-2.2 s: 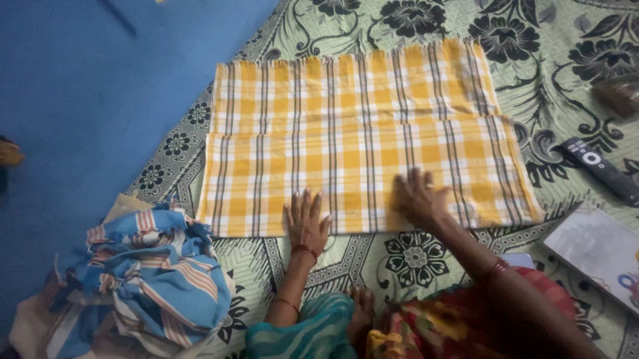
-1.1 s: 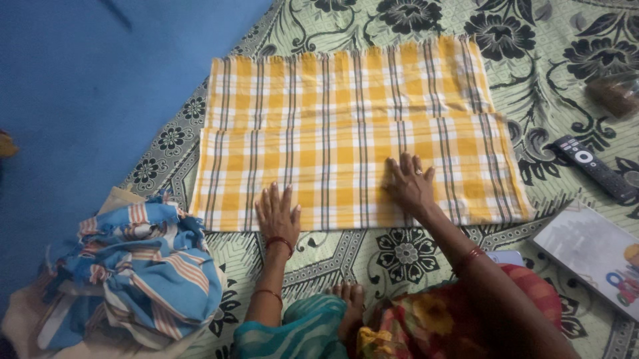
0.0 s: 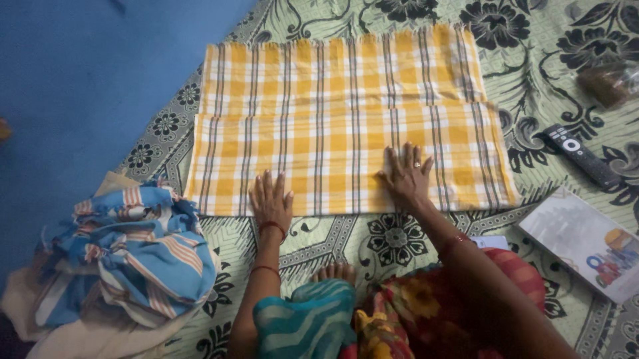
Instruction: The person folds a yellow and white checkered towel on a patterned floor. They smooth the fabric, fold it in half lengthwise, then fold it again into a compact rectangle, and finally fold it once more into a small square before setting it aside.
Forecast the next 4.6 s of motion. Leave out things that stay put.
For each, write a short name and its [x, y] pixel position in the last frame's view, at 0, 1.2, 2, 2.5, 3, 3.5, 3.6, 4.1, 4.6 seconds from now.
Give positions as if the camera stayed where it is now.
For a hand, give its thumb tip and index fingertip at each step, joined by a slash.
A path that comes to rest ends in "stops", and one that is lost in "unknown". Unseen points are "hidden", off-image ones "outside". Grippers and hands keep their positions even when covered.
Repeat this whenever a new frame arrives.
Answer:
yellow and white checkered towel: [346, 126] [346, 126] [351, 119] [350, 113] [343, 110] [345, 148] [347, 153] [358, 153] [364, 143]
left hand: [290, 194]/[281, 173] [240, 208]/[217, 211] [222, 187]/[224, 198] [207, 176]/[202, 171] [195, 182]/[190, 179] [156, 210]/[155, 205] [139, 215]/[134, 208] [157, 143]/[132, 136] [224, 102]/[224, 91]
right hand: [377, 172]/[390, 145] [414, 174]/[422, 166] [382, 212]/[378, 177] [407, 185]/[402, 177] [497, 169]/[506, 162] [538, 216]/[540, 215] [542, 221]/[543, 220] [543, 154]/[541, 155] [534, 103]/[536, 101]

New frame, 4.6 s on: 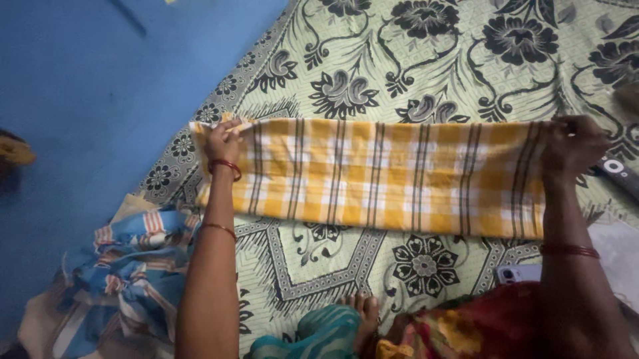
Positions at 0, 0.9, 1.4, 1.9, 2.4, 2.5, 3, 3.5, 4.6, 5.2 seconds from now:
left hand: [236, 131]/[236, 120] [352, 180]/[346, 153] [325, 187]/[319, 165] [271, 193]/[259, 174] [230, 203]/[210, 193] [222, 206]/[203, 200] [210, 194]/[194, 192] [201, 193]/[185, 188] [266, 190]/[257, 171] [216, 186]/[208, 170]
right hand: [558, 131]/[559, 129] [416, 170]/[433, 146] [391, 189]/[402, 160] [409, 184]/[423, 158] stops

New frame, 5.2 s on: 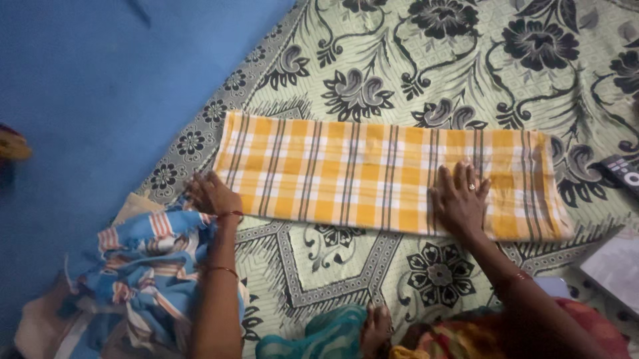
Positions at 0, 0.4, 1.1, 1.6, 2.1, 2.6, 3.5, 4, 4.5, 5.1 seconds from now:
left hand: [225, 186]/[216, 169] [259, 167]/[248, 147] [259, 143]/[254, 119] [226, 142]/[218, 122] [294, 176]/[286, 155] [257, 182]/[241, 165] [342, 192]/[334, 168] stops
right hand: [431, 188]/[444, 163] [432, 188]/[445, 164] [431, 187]/[444, 163] [430, 186]/[443, 161] [429, 186]/[443, 160] [431, 187]/[445, 163] [343, 205]/[354, 175] [430, 197]/[453, 173] [523, 186]/[556, 180] [454, 189]/[458, 163]

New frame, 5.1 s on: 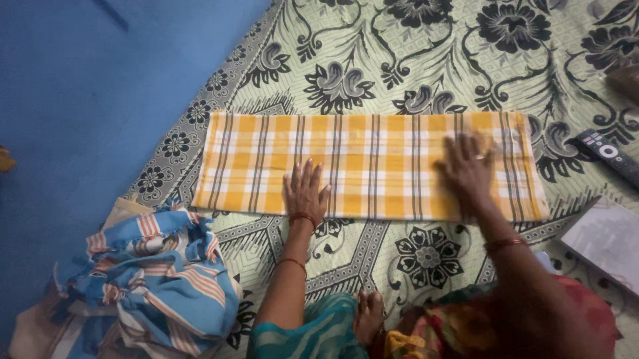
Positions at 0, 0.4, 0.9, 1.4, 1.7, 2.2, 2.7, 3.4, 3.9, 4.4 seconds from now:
right hand: [442, 176]/[444, 150] [482, 149]/[503, 135] [340, 167]/[341, 138] [413, 136]/[424, 115] [463, 135]/[482, 116] [433, 169]/[453, 135] [423, 187]/[429, 157] [500, 185]/[542, 174] [512, 194]/[536, 199] [538, 198]/[521, 189]

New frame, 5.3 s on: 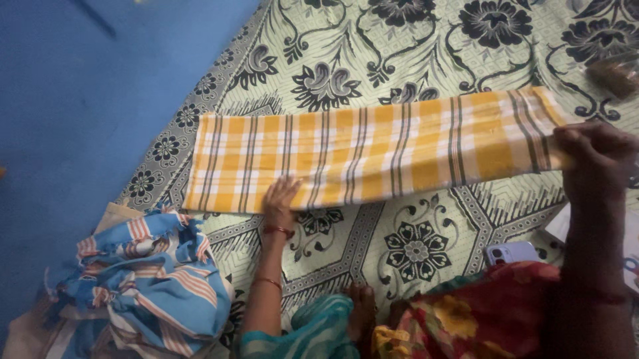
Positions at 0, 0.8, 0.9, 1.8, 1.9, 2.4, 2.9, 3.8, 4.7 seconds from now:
yellow and white checkered towel: [371, 154] [388, 188] [384, 188] [358, 153] stops
left hand: [284, 197]/[298, 179] [114, 179]/[122, 180] [124, 167]/[117, 161] [325, 179]/[316, 158] [326, 179]/[317, 158] [271, 186]/[257, 168] [235, 198]/[219, 184] [216, 204]/[212, 193] [191, 198]/[176, 190]
right hand: [569, 145]/[564, 143] [613, 138]/[614, 128] [608, 133]/[611, 121] [424, 169]/[427, 132] [416, 171]/[422, 137] [470, 156]/[487, 130] [512, 168]/[525, 167] [460, 155]/[472, 139] [406, 167]/[414, 143]

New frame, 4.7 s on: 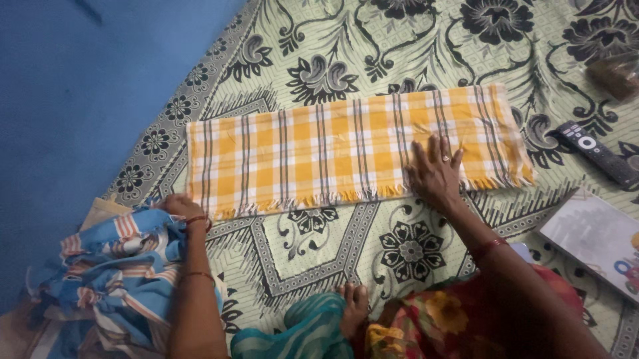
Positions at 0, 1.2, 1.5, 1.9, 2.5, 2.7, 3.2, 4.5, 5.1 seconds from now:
left hand: [187, 195]/[172, 187] [301, 187]/[291, 164] [301, 187]/[291, 164] [267, 190]/[257, 169] [233, 181]/[212, 166] [270, 175]/[257, 154] [221, 175]/[206, 159] [245, 185]/[230, 167] [238, 186]/[223, 167]
right hand: [407, 164]/[416, 140] [393, 172]/[400, 146] [367, 193]/[368, 164] [369, 190]/[371, 163] [369, 189]/[372, 163] [369, 189]/[372, 162] [368, 190]/[372, 163] [367, 189]/[370, 163] [423, 158]/[440, 141]

